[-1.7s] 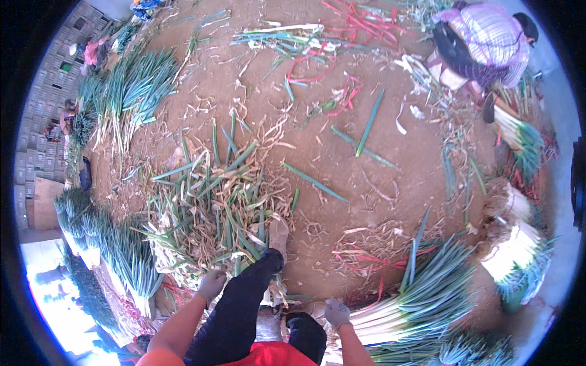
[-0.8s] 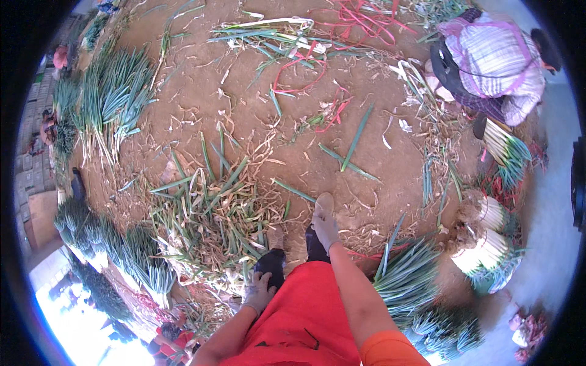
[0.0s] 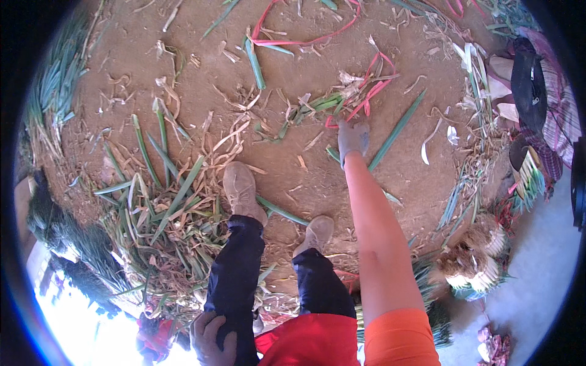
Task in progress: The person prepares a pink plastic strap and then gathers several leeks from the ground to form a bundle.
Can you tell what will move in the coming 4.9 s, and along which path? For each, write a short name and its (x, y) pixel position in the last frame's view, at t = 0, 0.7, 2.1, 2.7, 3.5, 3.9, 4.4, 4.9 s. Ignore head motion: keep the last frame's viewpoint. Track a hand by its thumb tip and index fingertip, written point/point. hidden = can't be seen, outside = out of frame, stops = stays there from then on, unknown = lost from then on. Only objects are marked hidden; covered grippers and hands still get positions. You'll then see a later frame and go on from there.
pink plastic strap: (368, 93) (370, 94) (111, 186) (177, 112) (209, 201) (213, 175) (31, 221) hidden
pink plastic strap loop: (307, 27) (307, 27) (307, 27) (307, 27) (307, 27) (297, 23) (127, 179) hidden
left hand: (233, 333)/(223, 319) (227, 330)/(218, 312) (179, 265)/(196, 292) (189, 181)/(206, 189) (248, 249)/(260, 254) (254, 232)/(265, 230) (66, 267)/(67, 236) unknown
right hand: (347, 120)/(355, 128) (345, 124)/(354, 124) (175, 211)/(175, 202) (245, 99)/(242, 115) (349, 88)/(349, 78) (286, 64)/(287, 58) (110, 164)/(106, 141) unknown

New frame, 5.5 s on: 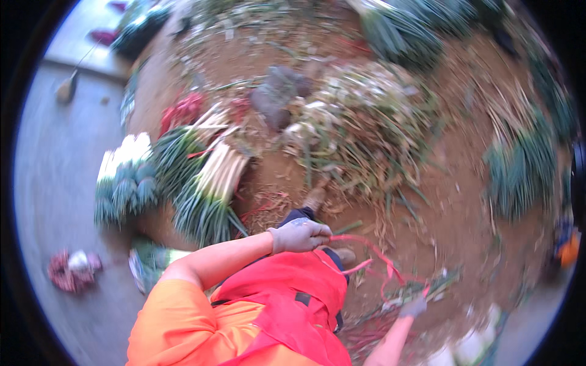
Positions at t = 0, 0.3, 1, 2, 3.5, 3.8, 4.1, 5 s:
pink plastic strap: (364, 245) (293, 164) (282, 134) (228, 56) (161, 117) hidden hidden hidden
pink plastic strap loop: (412, 285) (382, 233) (369, 218) (231, 38) hidden hidden hidden hidden
left hand: (327, 242)/(328, 240) (281, 195)/(284, 194) (261, 153)/(264, 152) (221, 81)/(236, 78) (175, 139)/(174, 141) (249, 154)/(255, 155) (255, 154)/(257, 154) (386, 159)/(384, 161)
right hand: (422, 289)/(419, 288) (387, 238)/(386, 238) (373, 219)/(373, 212) (248, 74)/(243, 72) (289, 176)/(291, 175) (297, 201)/(298, 200) (326, 238)/(325, 236) (421, 262)/(418, 261)

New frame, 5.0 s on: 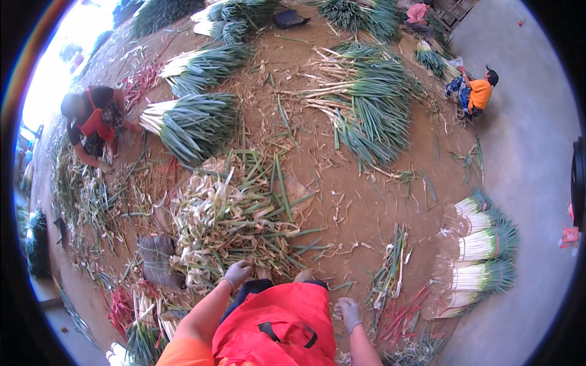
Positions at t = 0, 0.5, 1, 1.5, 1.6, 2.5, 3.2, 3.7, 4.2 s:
bunch of unpeeled leeks: hidden hidden hidden hidden hidden (352, 70) (352, 70) (342, 65) (334, 79)
left hand: (250, 269)/(251, 268) (261, 244)/(260, 245) (262, 220)/(264, 223) (276, 95)/(277, 97) (282, 87)/(284, 89) (270, 50)/(268, 53) (316, 46)/(318, 45) (340, 59)/(338, 59) (325, 75)/(327, 75)
right hand: (341, 301)/(339, 301) (374, 234)/(373, 235) (368, 170)/(366, 172) (355, 131)/(354, 134) (351, 122)/(350, 124) (323, 83)/(322, 85) (325, 78)/(322, 79) (336, 78)/(331, 85) (334, 87)/(330, 91)

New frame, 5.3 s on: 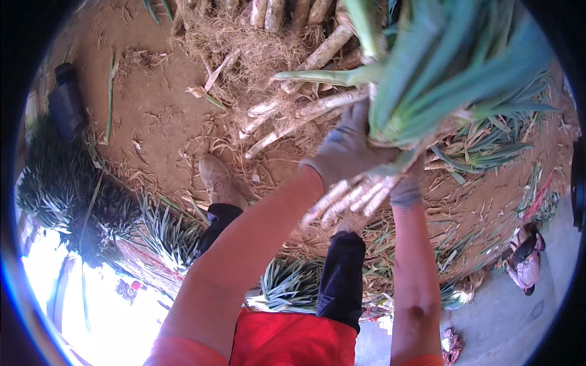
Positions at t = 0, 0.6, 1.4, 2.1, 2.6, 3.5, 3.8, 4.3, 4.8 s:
bunch of unpeeled leeks: (398, 119) (450, 176) hidden outside (484, 364) (453, 264) stops
left hand: (398, 155)/(375, 100) (410, 192)/(392, 164) outside/(472, 344) outside/(479, 360) (467, 362)/(471, 350) (409, 316)/(404, 311) (431, 306)/(427, 301) (384, 273)/(375, 259) (292, 177)/(262, 152)
right hand: (425, 139)/(401, 122) (449, 213)/(428, 187) (482, 365)/(495, 327) outside/(482, 350) (468, 359)/(471, 346) (396, 321)/(394, 315) (428, 310)/(427, 304) (450, 281)/(445, 274) (421, 244)/(414, 233)

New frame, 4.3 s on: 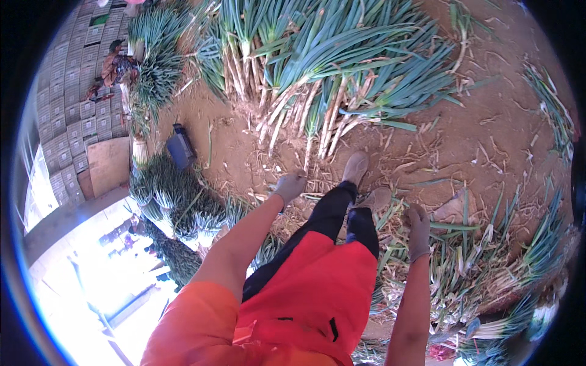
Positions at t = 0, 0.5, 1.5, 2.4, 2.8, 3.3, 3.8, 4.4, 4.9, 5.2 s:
bunch of unpeeled leeks: (307, 81) (307, 81) (297, 93) (337, 102) (353, 109) (345, 115) (343, 115) (531, 309) (521, 264) (521, 264)
left hand: (305, 179)/(303, 174) (272, 148)/(262, 142) (278, 132)/(270, 133) (299, 128)/(310, 129) (321, 138)/(330, 138) (314, 140)/(321, 134) (322, 189)/(333, 183) (481, 356)/(494, 334) (344, 198)/(342, 197) (308, 107)/(295, 102)
right hand: (412, 211)/(410, 208) (354, 172)/(355, 170) (303, 110)/(318, 109) (321, 113)/(318, 110) (339, 134)/(335, 134) (327, 148)/(333, 142) (332, 192)/(355, 176) (482, 345)/(487, 341) (420, 216)/(431, 208) (401, 135)/(412, 129)

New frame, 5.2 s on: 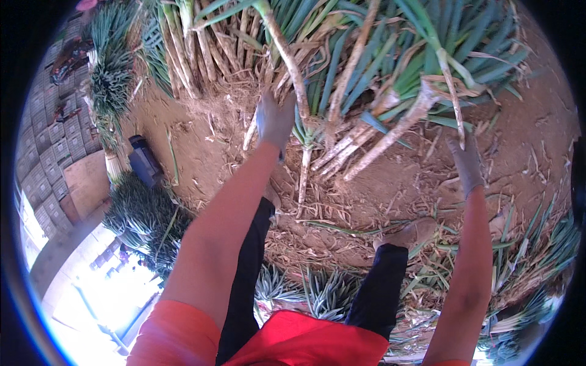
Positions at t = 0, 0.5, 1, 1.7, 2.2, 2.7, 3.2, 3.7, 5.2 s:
large bunch of unpeeled leeks: (389, 96) (381, 109) (383, 117) (384, 100) (389, 112) (402, 135) (533, 280) hidden (495, 357)
left hand: (295, 96)/(271, 90) (300, 78)/(288, 69) (319, 179)/(305, 168) (327, 89)/(318, 63) (364, 135)/(351, 126) (381, 163)/(372, 147) (443, 313)/(444, 274) unknown
right hand: (450, 137)/(460, 126) (378, 137)/(375, 134) (366, 140)/(368, 132) (399, 136)/(385, 125) (402, 156)/(403, 143) (420, 179)/(404, 176) (453, 325)/(469, 287) unknown

